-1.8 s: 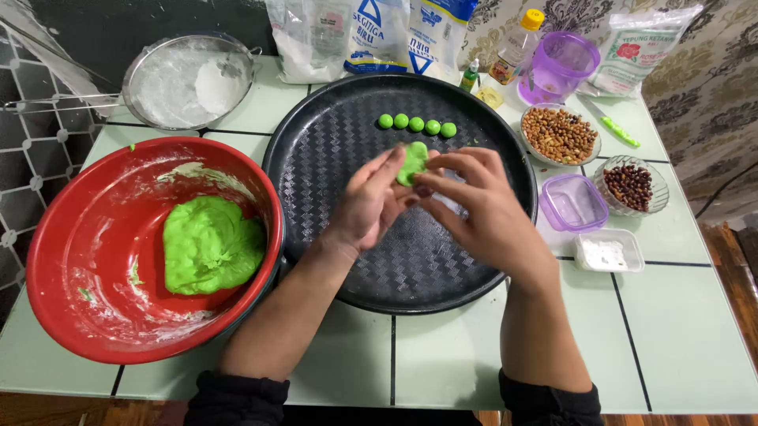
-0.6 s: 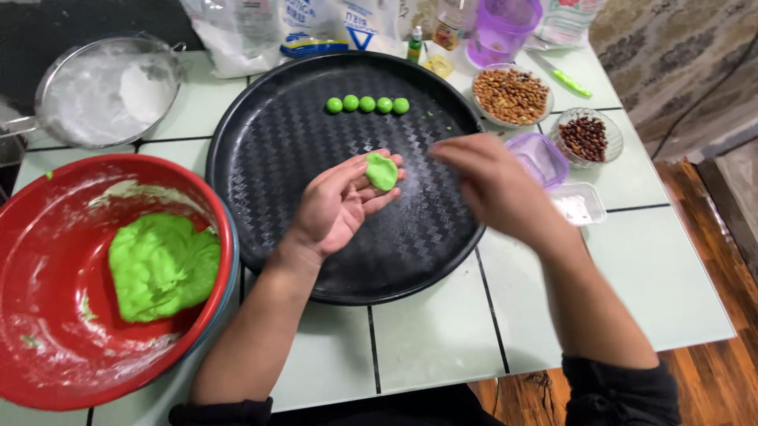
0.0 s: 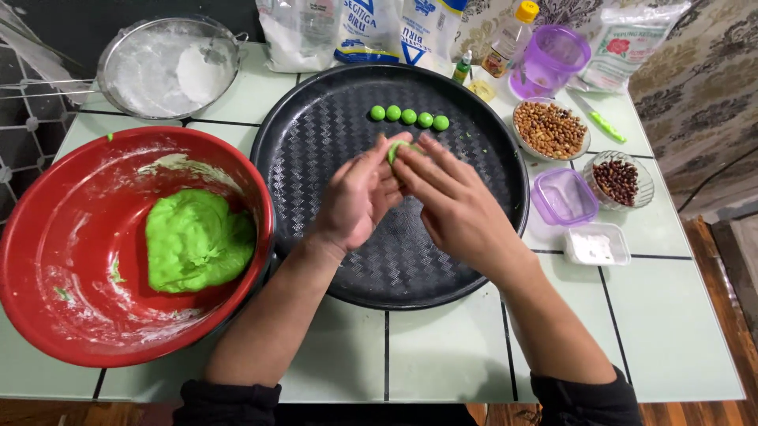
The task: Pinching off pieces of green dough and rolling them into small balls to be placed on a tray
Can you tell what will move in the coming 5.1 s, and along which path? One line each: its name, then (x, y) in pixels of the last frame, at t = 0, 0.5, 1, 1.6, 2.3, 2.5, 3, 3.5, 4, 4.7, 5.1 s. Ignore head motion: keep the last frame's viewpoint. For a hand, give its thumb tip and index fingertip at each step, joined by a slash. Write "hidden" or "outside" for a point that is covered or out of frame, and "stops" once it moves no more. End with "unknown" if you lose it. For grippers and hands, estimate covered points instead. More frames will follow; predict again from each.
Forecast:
small piece of green dough: (400, 151) (400, 154) (402, 171) (409, 160) (410, 163) (418, 162) (417, 166) (440, 164) (412, 156) (402, 162) (411, 159)
left hand: (383, 135)/(409, 131) (403, 160)/(406, 139) (401, 159)/(399, 161) (401, 163)/(395, 151) (401, 162)/(401, 153) (407, 171)/(407, 158) (411, 172)/(417, 171) (419, 187)/(421, 179) (399, 154)/(412, 151) (399, 169)/(397, 161) (400, 171)/(403, 157)
right hand: (428, 196)/(391, 162) (405, 160)/(406, 147) (403, 176)/(405, 134) (413, 171)/(410, 143) (422, 169)/(418, 149) (430, 164)/(426, 132) (411, 177)/(411, 152) (451, 147)/(461, 121) (403, 182)/(413, 152) (414, 162)/(408, 153) (424, 150)/(424, 136)

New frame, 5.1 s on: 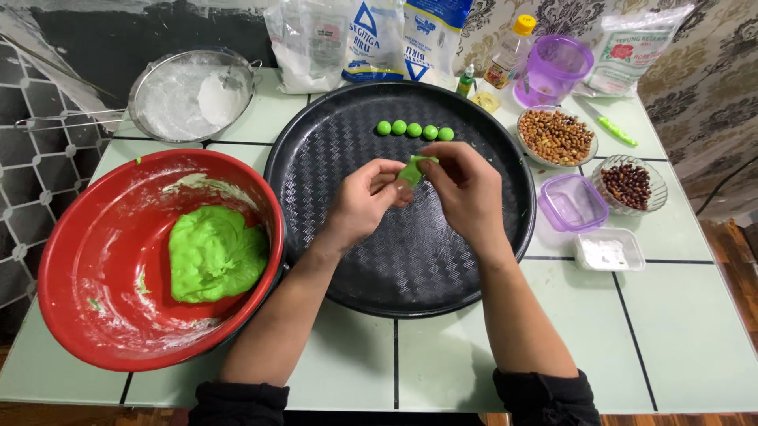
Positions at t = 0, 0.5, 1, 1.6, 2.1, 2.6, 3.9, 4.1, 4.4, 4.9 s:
small piece of green dough: (413, 170) (403, 171) (409, 166) (410, 177) (418, 175) (419, 175) (412, 205) (413, 176) (407, 177) (425, 175)
left hand: (403, 183)/(406, 169) (409, 179)/(407, 153) (399, 168)/(404, 168) (411, 182)/(412, 170) (407, 176)/(414, 164) (418, 191)/(413, 169) (407, 203)/(410, 202) (406, 181)/(405, 174) (409, 179)/(400, 178) (417, 192)/(413, 181)
right hand: (424, 161)/(424, 148) (421, 165)/(410, 157) (408, 176)/(409, 155) (419, 183)/(419, 170) (433, 172)/(431, 154) (430, 163)/(432, 153) (412, 216)/(407, 195) (413, 188)/(418, 174) (413, 190)/(409, 162) (434, 169)/(440, 141)

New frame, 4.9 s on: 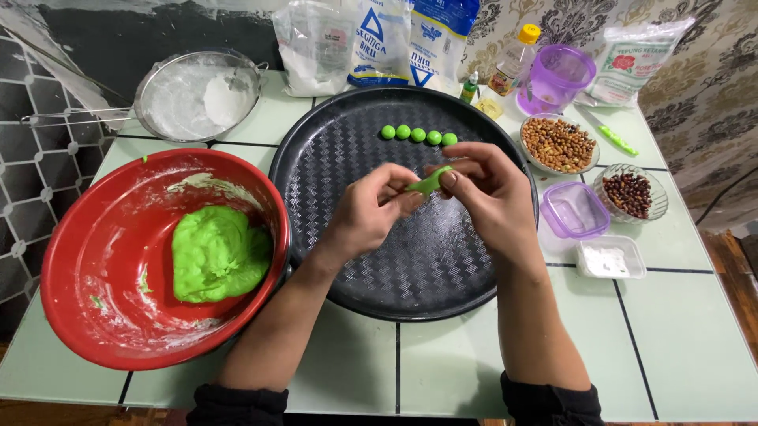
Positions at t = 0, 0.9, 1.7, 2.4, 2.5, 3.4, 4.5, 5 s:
small piece of green dough: (430, 181) (425, 180) (422, 194) (428, 192) (437, 182) hidden hidden hidden
left hand: (421, 198)/(418, 186) (425, 194)/(412, 161) (420, 191)/(420, 182) (418, 191)/(422, 180) (419, 189)/(427, 176) (374, 169)/(444, 155) (334, 175)/(399, 140) (371, 172)/(441, 160)
right hand: (440, 175)/(445, 147) (432, 186)/(434, 160) (436, 175)/(427, 168) (442, 186)/(437, 166) (458, 171)/(457, 154) (334, 293)/(335, 216) (368, 275)/(364, 202) (389, 276)/(383, 232)

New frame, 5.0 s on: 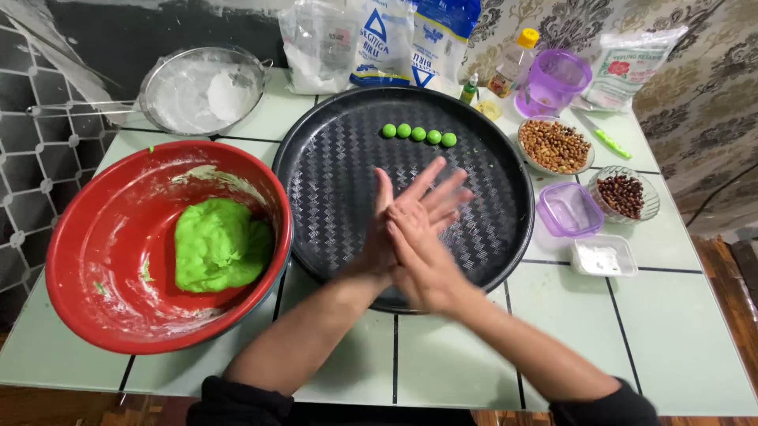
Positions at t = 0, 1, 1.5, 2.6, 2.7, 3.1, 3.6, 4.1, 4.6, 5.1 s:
left hand: (375, 167)/(443, 158) (382, 144)/(430, 134) (367, 144)/(423, 141) (394, 170)/(428, 151) (387, 147)/(432, 144) (379, 147)/(444, 145) (339, 144)/(413, 129) (363, 142)/(429, 137) (372, 149)/(425, 142) (406, 147)/(456, 142)
right hand: (391, 268)/(386, 225) (425, 166)/(427, 128) (392, 213)/(382, 169) (408, 190)/(412, 145) (375, 222)/(384, 171) (363, 231)/(371, 187) (376, 242)/(374, 201) (398, 193)/(403, 150) (406, 177)/(419, 142) (376, 208)/(370, 157)

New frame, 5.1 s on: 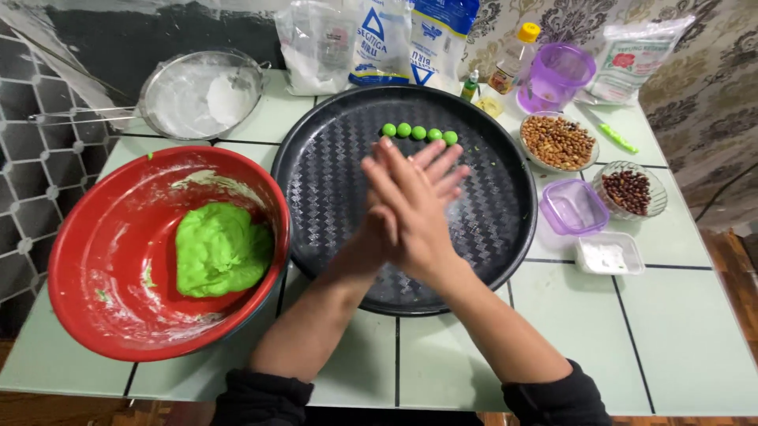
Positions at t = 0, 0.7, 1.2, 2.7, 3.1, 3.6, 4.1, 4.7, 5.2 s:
small piece of green dough: hidden (425, 171) (434, 172) (380, 199) (378, 198) (377, 195) (380, 193) stops
left hand: (404, 149)/(456, 143) (418, 165)/(424, 131) (435, 174)/(434, 158) (335, 137)/(397, 116) (335, 137)/(398, 119) (328, 136)/(388, 118) (332, 136)/(388, 120) (331, 133)/(387, 124) (333, 133)/(390, 127)
right hand: (374, 211)/(367, 160) (421, 186)/(438, 153) (435, 180)/(441, 155) (388, 230)/(379, 197) (389, 218)/(384, 187) (412, 204)/(396, 178) (383, 223)/(379, 191) (554, 122)/(550, 111) (552, 151)/(557, 148)

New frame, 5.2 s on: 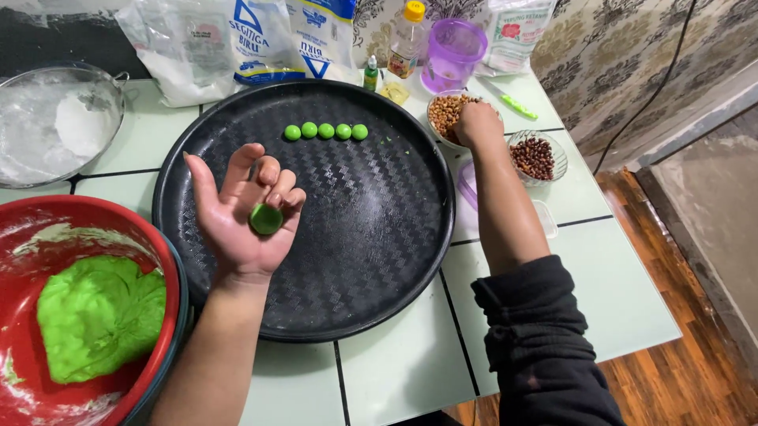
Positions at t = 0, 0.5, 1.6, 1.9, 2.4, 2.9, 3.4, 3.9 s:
small piece of green dough: (265, 218) (271, 219) (246, 226) (252, 226) (252, 227) (260, 230) (252, 231) (252, 231)
left hand: (186, 162)/(257, 144) (203, 159)/(264, 152) (167, 169)/(236, 145) (176, 168)/(243, 148) (179, 165)/(243, 147) (198, 169)/(273, 153) (166, 175)/(241, 151) (161, 175)/(234, 149)
right hand: (460, 125)/(465, 121) (452, 123)/(460, 116) (263, 234)/(244, 226) (266, 229)/(258, 227) (257, 244)/(252, 230) (273, 230)/(265, 212) (277, 230)/(267, 219) (281, 230)/(276, 223)

